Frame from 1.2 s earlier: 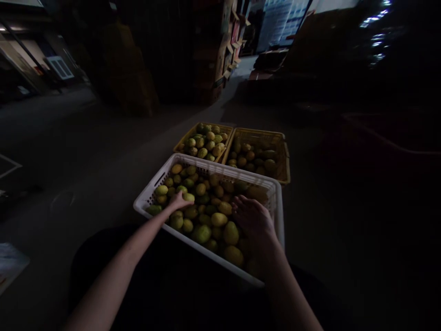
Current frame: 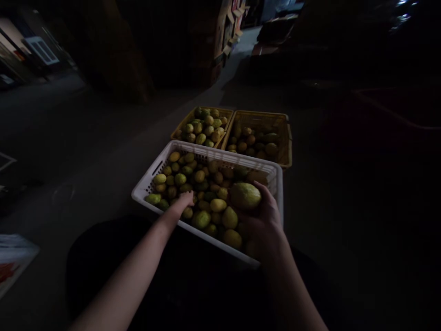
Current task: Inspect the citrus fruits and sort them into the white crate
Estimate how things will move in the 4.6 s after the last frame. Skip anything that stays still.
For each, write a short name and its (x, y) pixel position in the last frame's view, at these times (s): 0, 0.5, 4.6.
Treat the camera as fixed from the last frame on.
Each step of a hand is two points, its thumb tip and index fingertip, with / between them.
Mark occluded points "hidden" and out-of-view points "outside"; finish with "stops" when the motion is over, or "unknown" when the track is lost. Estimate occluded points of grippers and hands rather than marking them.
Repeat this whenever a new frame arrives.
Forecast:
left hand: (194, 206)/(195, 197) (197, 216)/(196, 210) (147, 168)/(170, 157)

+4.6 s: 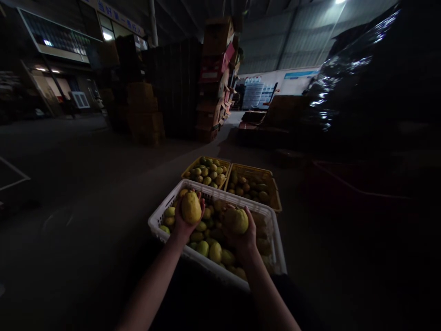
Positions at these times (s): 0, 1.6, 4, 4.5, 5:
large oval yellow-green citrus fruit: hidden (254, 237) (226, 223) (226, 220) (233, 219)
rounder yellow citrus fruit: (191, 208) (205, 214) (204, 217) (204, 214) (204, 209)
left hand: (182, 194)/(195, 189) (198, 205)/(207, 199) (206, 206)/(207, 205) (200, 201)/(201, 201) (194, 198)/(201, 195)

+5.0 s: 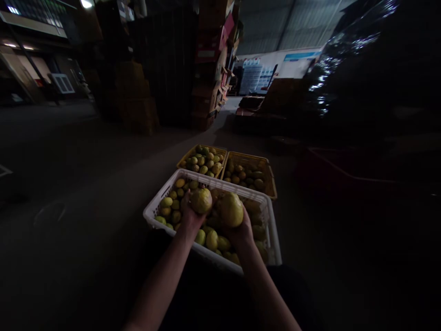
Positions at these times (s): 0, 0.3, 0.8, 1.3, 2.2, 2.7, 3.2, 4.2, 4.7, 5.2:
rounder yellow citrus fruit: (201, 200) (198, 201) (199, 200) (200, 196) (198, 200) (206, 208) (202, 202) (202, 195) (203, 199) (200, 196)
left hand: (190, 189)/(198, 186) (192, 195)/(197, 189) (190, 194)/(197, 189) (194, 191)/(200, 185) (192, 192)/(196, 187) (200, 194)/(203, 194) (196, 191)/(203, 186) (196, 194)/(202, 188) (196, 194)/(205, 189) (192, 187)/(205, 188)
right hand: (235, 205)/(225, 198) (237, 201)/(227, 200) (231, 203)/(224, 200) (230, 204)/(223, 202) (239, 200)/(231, 200) (236, 216)/(249, 207) (238, 201)/(231, 199) (240, 203)/(233, 201) (238, 201)/(229, 200) (238, 201)/(233, 198)

